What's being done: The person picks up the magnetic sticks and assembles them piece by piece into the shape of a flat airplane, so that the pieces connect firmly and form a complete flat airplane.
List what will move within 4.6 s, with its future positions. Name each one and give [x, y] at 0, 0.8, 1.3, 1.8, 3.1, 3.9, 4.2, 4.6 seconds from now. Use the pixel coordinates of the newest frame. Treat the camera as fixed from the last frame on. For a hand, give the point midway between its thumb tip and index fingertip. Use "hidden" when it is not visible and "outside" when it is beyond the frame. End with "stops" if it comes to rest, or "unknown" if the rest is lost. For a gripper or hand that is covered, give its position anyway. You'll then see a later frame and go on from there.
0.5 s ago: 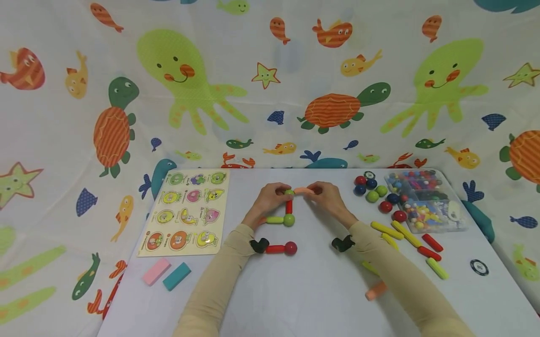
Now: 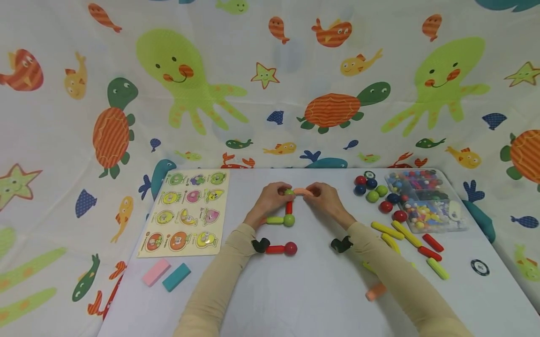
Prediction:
green magnetic ball: [372, 196] [372, 196] [373, 196] [374, 196] [315, 198] stops
right hand: [301, 194] [330, 178] [366, 186] [369, 197] [311, 199] [311, 197] [328, 190] [367, 202]

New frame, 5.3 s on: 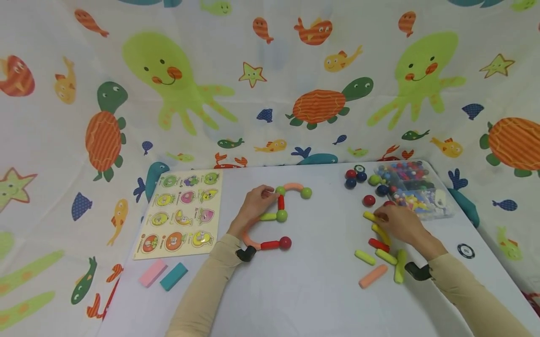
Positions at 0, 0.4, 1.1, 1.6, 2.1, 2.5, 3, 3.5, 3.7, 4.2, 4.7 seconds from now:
long yellow magnetic stick: [375, 218] [373, 210] [320, 196] [312, 209] stops
left hand: [271, 193] [271, 193] [275, 190] [276, 191] [276, 192] [274, 191] [273, 205] [279, 204] [291, 200] [308, 205] [311, 210]
right hand: [371, 222] [367, 213] [316, 195] [309, 209] [306, 209] [305, 209] [305, 209] [339, 187] [356, 188] [362, 199] [360, 203]

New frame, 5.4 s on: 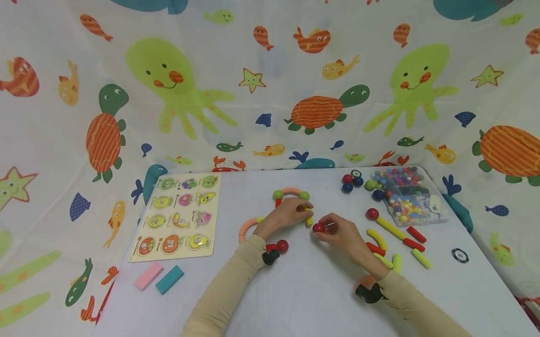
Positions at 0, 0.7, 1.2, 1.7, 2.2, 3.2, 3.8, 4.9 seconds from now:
short red magnetic stick: [375, 249] [375, 249] [375, 249] [375, 249] [372, 246] [371, 230] [304, 208] [291, 219]
left hand: [308, 212] [308, 211] [300, 203] [271, 202] [270, 208] [278, 219] stops
right hand: [314, 230] [307, 231] [308, 231] [354, 220] [365, 250] [361, 232] [297, 211] [289, 216]

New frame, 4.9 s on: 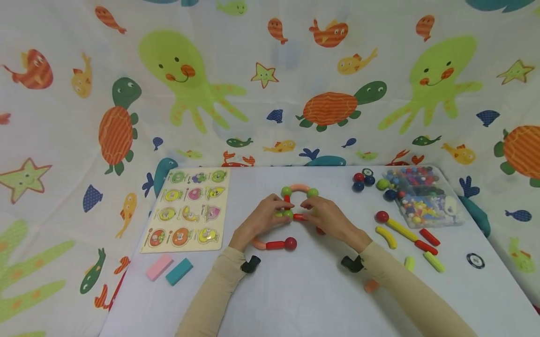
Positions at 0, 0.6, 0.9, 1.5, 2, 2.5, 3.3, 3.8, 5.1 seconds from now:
peach curved magnetic stick: [300, 187] [300, 187] [300, 187] [300, 187] [300, 187] [300, 187] [290, 166] stops
green magnetic ball: [312, 193] [312, 193] [312, 193] [312, 193] [312, 193] [312, 193] [303, 168] stops
long yellow magnetic stick: [317, 210] [317, 210] [316, 208] [314, 202] [313, 199] [313, 199] [303, 181] stops
red magnetic ball: [321, 230] [322, 229] [320, 227] [316, 219] [316, 219] [313, 216] [306, 195] stops
short red magnetic stick: [300, 217] [302, 217] [302, 217] [302, 217] [302, 217] [302, 217] [292, 195] stops
magnetic stick-and-ball airplane assembly: [288, 215] [288, 215] [288, 215] [288, 215] [288, 215] [285, 213] [279, 194] stops
left hand: [288, 215] [295, 218] [295, 218] [295, 218] [289, 230] [270, 243] [264, 220] [269, 220] [272, 219]
right hand: [298, 214] [315, 233] [314, 231] [310, 223] [309, 223] [306, 219] [298, 198] [306, 196] [373, 244]

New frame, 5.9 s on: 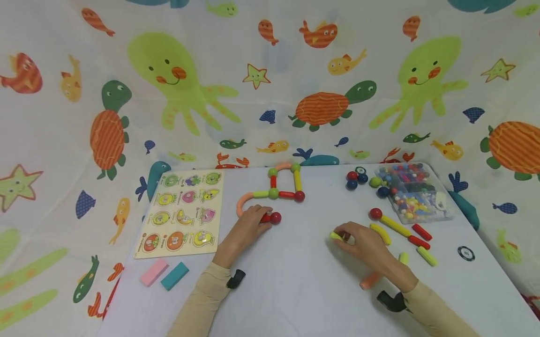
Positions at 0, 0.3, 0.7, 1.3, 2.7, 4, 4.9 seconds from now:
short green magnetic stick: [339, 239] [299, 225] [279, 232] [276, 232] stops
red magnetic ball: [375, 213] [375, 213] [375, 213] [375, 213] [373, 215] [371, 203] [276, 246]
left hand: [267, 219] [266, 219] [266, 219] [267, 220] [262, 218] [273, 233] [270, 231]
right hand: [330, 241] [290, 227] [274, 231] [271, 231] [372, 211] [365, 204] [270, 250]

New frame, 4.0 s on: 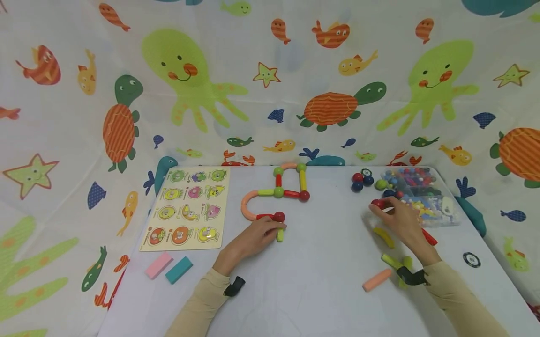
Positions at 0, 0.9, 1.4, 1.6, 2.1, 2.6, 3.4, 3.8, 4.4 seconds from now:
red magnetic ball: [377, 205] [281, 245] stops
yellow curved magnetic stick: [386, 236] [386, 236] [386, 236] [386, 236] [386, 236] [386, 236] [385, 234] [380, 232] [352, 226]
left hand: [277, 232] [275, 229] [277, 230] [278, 231] [279, 232] [281, 234] [281, 241] stops
right hand: [370, 206] [275, 248] [274, 248] [274, 248] [300, 233] [373, 222] [380, 233] [376, 237] [345, 228]

